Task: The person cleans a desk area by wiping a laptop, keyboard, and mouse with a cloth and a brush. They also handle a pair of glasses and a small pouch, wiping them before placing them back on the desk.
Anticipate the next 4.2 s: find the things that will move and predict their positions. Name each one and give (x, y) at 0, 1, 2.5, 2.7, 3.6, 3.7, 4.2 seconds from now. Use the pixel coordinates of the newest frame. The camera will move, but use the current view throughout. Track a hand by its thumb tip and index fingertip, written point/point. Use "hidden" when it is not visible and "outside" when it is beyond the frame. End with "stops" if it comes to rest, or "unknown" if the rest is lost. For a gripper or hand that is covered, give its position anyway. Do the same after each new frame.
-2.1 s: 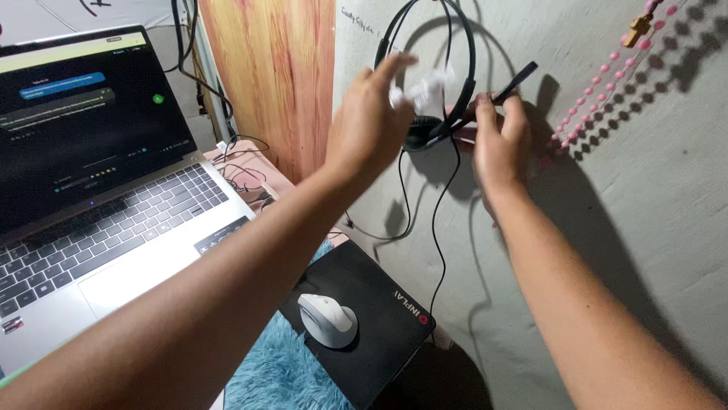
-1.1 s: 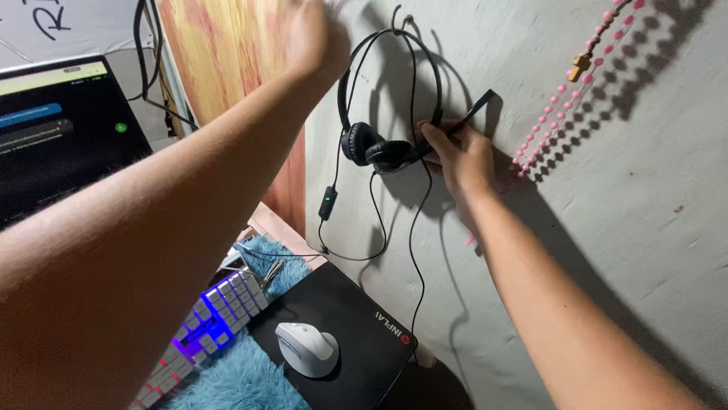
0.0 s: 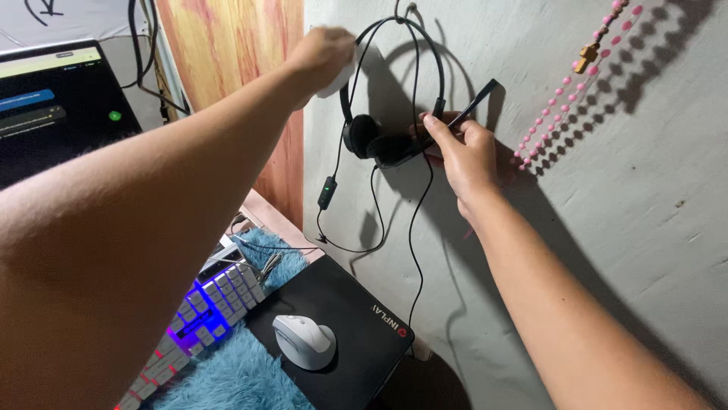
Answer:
crumpled white wipe: (338, 80) (368, 150) (493, 25) (329, 89) (370, 279) (334, 293) (246, 317)
black headset cable: (411, 231) (411, 231) (411, 231) (411, 231) (417, 271) (425, 264) (435, 270)
left hand: (346, 40)/(356, 47) (356, 181)/(366, 148) (448, 37)/(460, 33) (325, 113)/(333, 120) (354, 278)/(351, 286) (329, 292)/(316, 298) (368, 314)/(377, 285)
right hand: (428, 117)/(424, 128) (422, 139)/(418, 136) (430, 132)/(424, 131) (438, 141)/(442, 135) (421, 273)/(411, 276) (431, 262)/(422, 265) (443, 251)/(431, 248)

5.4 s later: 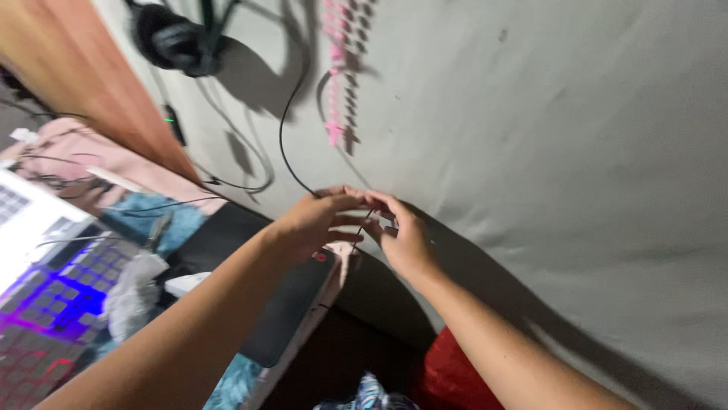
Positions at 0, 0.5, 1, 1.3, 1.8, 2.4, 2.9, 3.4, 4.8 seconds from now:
black headset cable: (318, 196) (309, 167) (250, 172) (49, 189) outside outside outside outside (240, 149)
left hand: (362, 198)/(371, 205) (224, 169)/(255, 160) (150, 199)/(178, 223) (120, 194)/(117, 180) outside outside outside outside (36, 353)/(41, 339)
right hand: (368, 219)/(369, 196) (340, 203)/(333, 205) (277, 76)/(262, 64) (109, 60)/(96, 14) (110, 11)/outside outside outside outside (178, 271)/(177, 264)

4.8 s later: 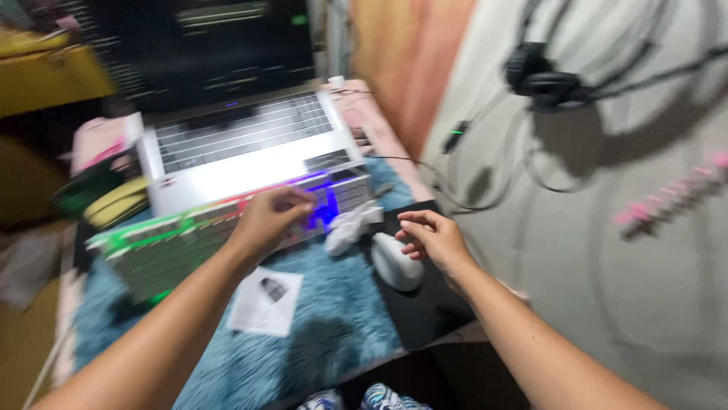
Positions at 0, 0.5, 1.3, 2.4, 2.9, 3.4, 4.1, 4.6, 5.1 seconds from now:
crumpled white wipe: (351, 227) (346, 232) (160, 242) (50, 220) (41, 193) outside (130, 233) (161, 218) (136, 207)
green zippered pouch: (85, 191) (85, 191) (85, 191) (85, 191) (71, 184) (4, 163) (120, 119) (174, 111) (176, 130)
left hand: (311, 211)/(314, 204) (233, 317)/(239, 307) (161, 218)/(179, 216) (71, 216)/(62, 204) (50, 191)/(40, 184) outside (141, 185)/(143, 193) (172, 186)/(194, 191) (145, 169)/(162, 183)
right hand: (406, 225)/(402, 219) (338, 269)/(333, 248) (165, 232)/(164, 213) (191, 170)/(189, 183) (162, 158)/(160, 173) (106, 146)/(107, 157) (127, 71)/(106, 109) (179, 75)/(173, 99) (151, 120)/(176, 106)

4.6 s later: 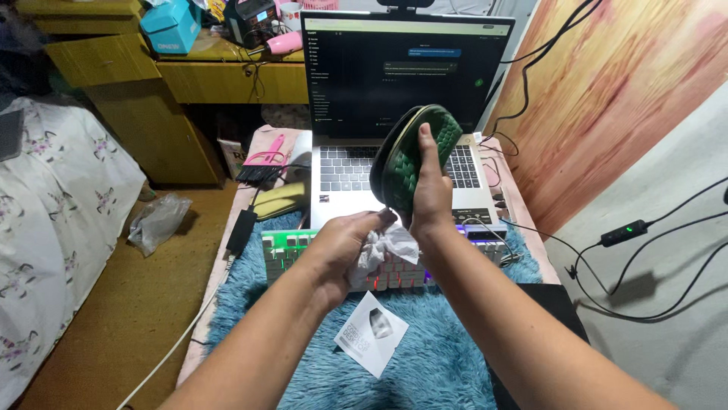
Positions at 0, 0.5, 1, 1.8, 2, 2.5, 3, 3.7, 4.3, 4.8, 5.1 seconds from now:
crumpled white wipe: (382, 247) (372, 232) (427, 221) (453, 260) (471, 262) (568, 250) (591, 187) (714, 245) outside outside outside
green zippered pouch: (412, 157) (423, 178) (491, 204) (509, 266) (529, 264) (618, 271) (653, 239) outside outside outside outside
left hand: (385, 218)/(399, 226) (376, 200)/(381, 214) (443, 187)/(442, 208) (487, 240)/(487, 222) (512, 246)/(513, 223) (608, 247)/(581, 223) (635, 193)/(597, 183) outside outside outside outside
right hand: (426, 128)/(400, 142) (411, 167)/(420, 155) (481, 189)/(478, 193) (521, 219)/(479, 237) (544, 214)/(499, 238) (633, 229)/(601, 217) (652, 243)/(664, 200) outside unknown

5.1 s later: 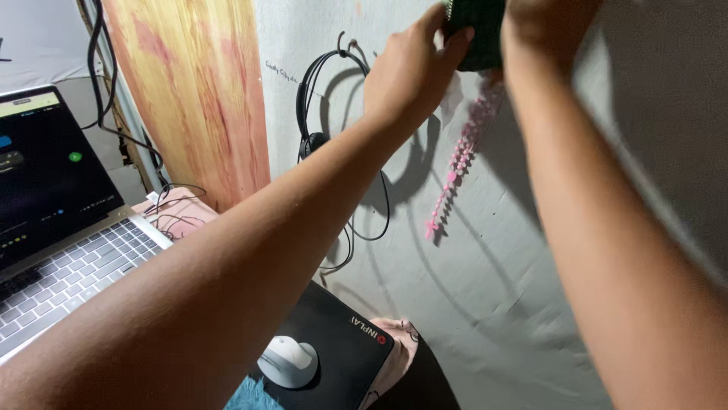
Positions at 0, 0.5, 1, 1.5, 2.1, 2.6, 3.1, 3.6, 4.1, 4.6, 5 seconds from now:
crumpled white wipe: (450, 97) (256, 287) outside outside outside outside outside outside outside outside outside
left hand: (467, 37)/(448, 35) (243, 239)/(242, 265) outside outside outside outside outside outside outside outside outside
right hand: (507, 42)/outside (275, 284)/(278, 246) outside outside outside outside outside outside outside outside outside

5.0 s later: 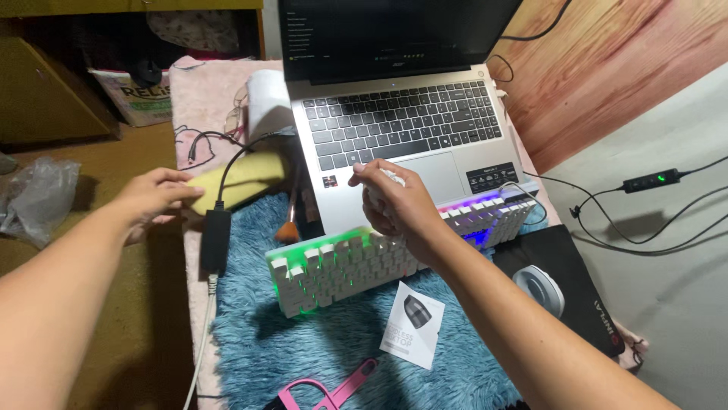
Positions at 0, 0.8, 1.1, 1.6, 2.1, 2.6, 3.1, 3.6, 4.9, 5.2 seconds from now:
crumpled white wipe: (389, 179) hidden hidden hidden hidden hidden (547, 326) (529, 332) outside (685, 333)
yellow glasses case: (235, 182) (292, 195) (354, 189) (357, 184) (355, 185) (353, 196) (477, 297) (479, 344) stops
pink-framed glasses: (237, 115) (237, 115) (237, 115) (230, 111) (222, 110) (168, 59) (310, 188) (487, 283) (564, 360) (574, 340)
left hand: (200, 195)/(192, 181) (274, 94)/(290, 105) (203, 94)/(209, 89) (233, 141)/(232, 131) (214, 133)/(208, 134) (150, 79)/(162, 103) (261, 194)/(272, 226) (439, 297)/(461, 308) (695, 383)/(670, 352) (643, 333)/(622, 314)
right hand: (358, 168)/(358, 188) (292, 181)/(289, 199) (350, 173)/(344, 197) (355, 168)/(347, 194) (355, 171)/(352, 196) (354, 184)/(348, 204) (478, 293)/(469, 304) (510, 304)/(497, 291) (579, 306)/(552, 295) (581, 308)/(557, 306)

